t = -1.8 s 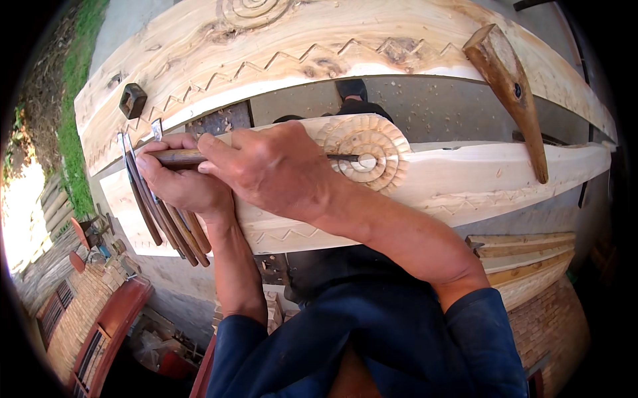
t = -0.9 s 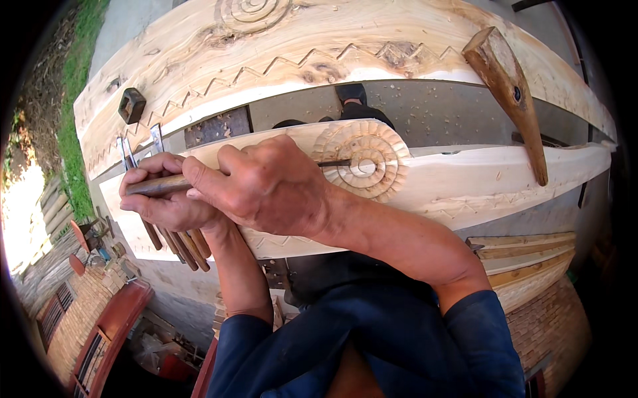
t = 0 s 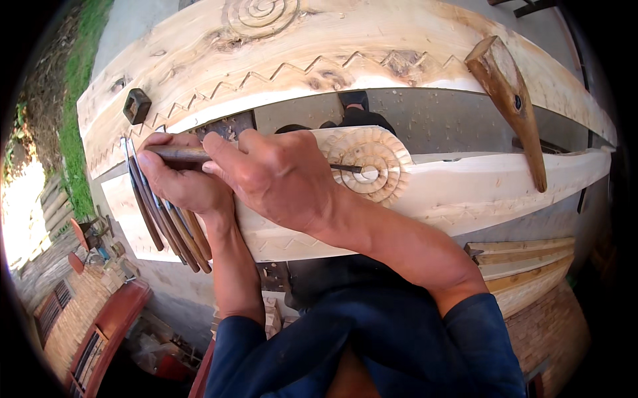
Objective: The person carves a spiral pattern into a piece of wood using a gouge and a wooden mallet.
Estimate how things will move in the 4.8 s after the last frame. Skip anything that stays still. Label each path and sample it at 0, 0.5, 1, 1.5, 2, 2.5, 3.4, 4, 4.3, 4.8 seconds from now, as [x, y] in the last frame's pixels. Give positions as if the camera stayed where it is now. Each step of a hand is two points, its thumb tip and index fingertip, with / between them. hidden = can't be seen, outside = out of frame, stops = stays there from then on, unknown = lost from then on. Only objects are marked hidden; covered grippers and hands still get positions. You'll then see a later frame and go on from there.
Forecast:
long narrow gouge with dark wooden handle: [247, 159] [279, 240] [285, 244] [287, 242] [288, 239] [294, 230] [296, 244] [298, 241] [300, 237] [295, 232]
left hand: [135, 158]/[166, 136] [172, 296]/[189, 273] [177, 312]/[232, 271] [182, 304]/[234, 267] [184, 285]/[231, 269] [200, 263]/[238, 256] [231, 313]/[261, 271] [231, 287]/[263, 271] [231, 278]/[259, 271] [207, 259]/[240, 245]
right hand: [219, 167]/[221, 148] [260, 262]/[249, 249] [266, 268]/[259, 255] [269, 259]/[280, 257] [270, 257]/[245, 243] [268, 254]/[276, 244] [274, 263]/[287, 264] [269, 263]/[267, 256] [275, 257]/[284, 255] [269, 251]/[280, 243]

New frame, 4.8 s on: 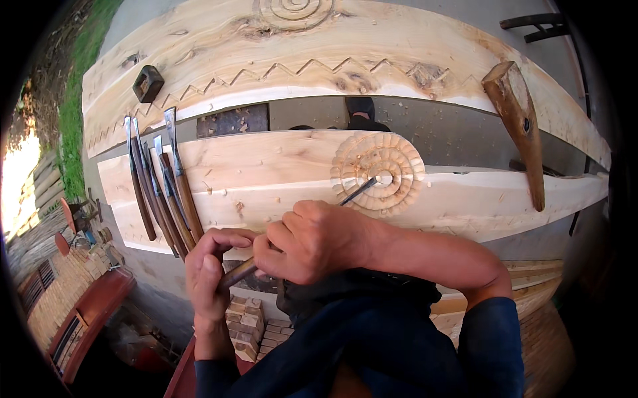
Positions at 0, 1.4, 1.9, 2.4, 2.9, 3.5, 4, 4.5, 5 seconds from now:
long narrow gouge with dark wooden handle: [301, 233] [350, 256] [350, 254] [355, 260] [352, 256] [354, 255] [357, 251] stops
left hand: [208, 254]/[241, 242] [328, 321]/[330, 327] [327, 320]/[328, 334] [336, 327]/[334, 329] [335, 321]/[336, 324] [335, 323]/[336, 329] [344, 317]/[345, 325] [345, 320]/[345, 327] [343, 318]/[340, 321]
right hand: [272, 250]/[285, 242] [328, 324]/[348, 287] [334, 325]/[345, 285] [329, 321]/[351, 290] [336, 322]/[351, 286] [337, 325]/[354, 287] [349, 325]/[358, 284] [345, 321]/[360, 283] [337, 320]/[356, 283]

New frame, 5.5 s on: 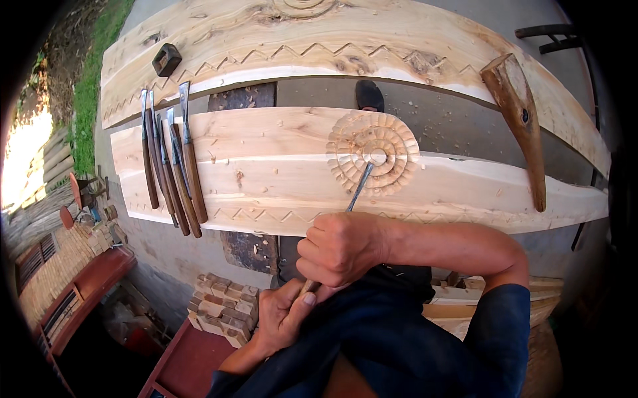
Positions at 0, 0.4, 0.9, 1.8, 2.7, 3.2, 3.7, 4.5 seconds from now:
long narrow gouge with dark wooden handle: [340, 231] [337, 239] [333, 230] [419, 229] [478, 203] [357, 297] [244, 185] [227, 129]
left hand: [312, 294]/[309, 300] [308, 303]/[303, 308] [297, 291]/[297, 302] [261, 223]/[263, 225] [325, 221]/[317, 220] [334, 271]/[343, 269] [239, 157]/[227, 150] [195, 164]/[191, 169]
right hand: [311, 289]/[332, 261] [311, 297]/[325, 268] [302, 290]/[323, 260] [390, 236]/[438, 221] [463, 213]/[473, 209] [313, 305]/[305, 301] [382, 229]/[377, 214] [528, 153]/[542, 134]

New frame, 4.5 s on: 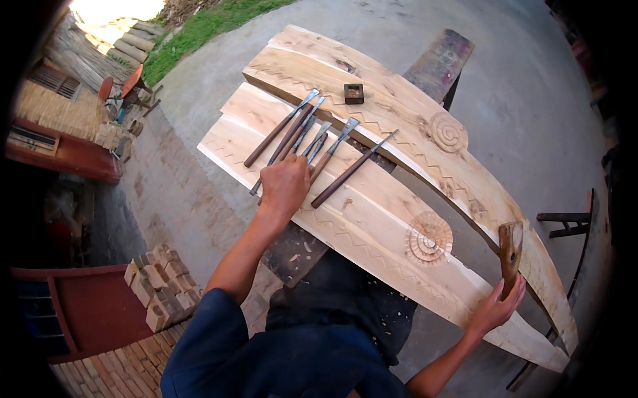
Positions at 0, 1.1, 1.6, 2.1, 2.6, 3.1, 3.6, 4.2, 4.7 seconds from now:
wooden mallet: [510, 256] [512, 264] [511, 262] [517, 261] [527, 296] [536, 231] [505, 225] [513, 220] [507, 219]
short gouge with reddish-brown end: [313, 152] [394, 100] [430, 179] [436, 195] [440, 202] [449, 217] [447, 205] stops
left hand: [308, 168]/[301, 168] [385, 100]/[385, 98] [432, 200]/[434, 187] [431, 212]/[434, 201] [429, 215]/[434, 206] [434, 226]/[438, 216] [435, 214]/[439, 207] stops
right hand: [506, 285]/[520, 275] [503, 279]/[522, 273] [502, 280]/[521, 274] [504, 271]/[519, 272] [534, 292]/[545, 266] [510, 234]/[541, 215] [495, 228]/[515, 198] stops

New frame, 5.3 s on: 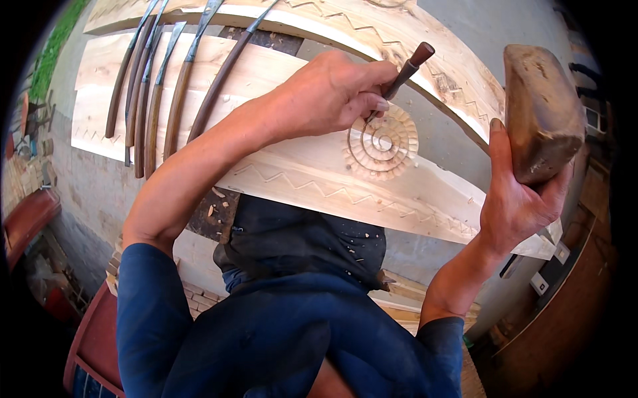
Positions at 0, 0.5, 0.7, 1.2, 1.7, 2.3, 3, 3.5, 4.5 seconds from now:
wooden mallet: [540, 119] [502, 114] [543, 124] [525, 114] [525, 126] [516, 116] [546, 136] [506, 124] [494, 131]
short gouge with reddish-brown end: [400, 81] [396, 82] [406, 103] [393, 81] [384, 83] [387, 82] [394, 98] [384, 103] [390, 88]
left hand: [378, 102]/[381, 91] [375, 104]/[379, 91] [374, 117]/[378, 103] [373, 104]/[375, 93] [366, 103]/[371, 94] [373, 111]/[374, 93] [369, 120]/[368, 107] [360, 124]/[368, 109] [373, 111]/[385, 102]
right hand: [493, 122]/[543, 104] [481, 119]/[527, 86] [484, 123]/[533, 100] [486, 119]/[536, 103] [489, 128]/[538, 119] [478, 122]/[536, 97] [495, 132]/[542, 122] [468, 126]/[521, 91] [466, 134]/[508, 114]

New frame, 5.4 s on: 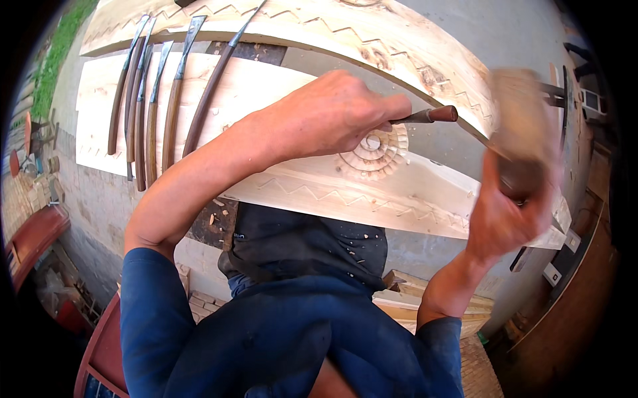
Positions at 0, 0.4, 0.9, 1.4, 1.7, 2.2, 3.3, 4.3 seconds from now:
wooden mallet: [520, 137] [473, 129] [513, 140] [509, 127] [527, 128] [499, 120] [486, 145] [469, 127]
short gouge with reddish-brown end: [411, 118] [408, 124] [402, 97] [402, 100] [401, 96] [390, 89] [314, 86] [337, 102]
left hand: [380, 129]/[388, 112] [379, 132]/[386, 118] [375, 113]/[379, 102] [376, 120]/[380, 106] [377, 114]/[383, 100] [374, 118]/[369, 104] [339, 100]/[340, 84] [339, 112]/[348, 103]
right hand: [490, 140]/[531, 112] [477, 143]/[515, 111] [482, 139]/[531, 126] [480, 130]/[529, 105] [490, 129]/[535, 125] [478, 123]/[518, 86] [465, 151]/[499, 129] [454, 136]/[497, 99]

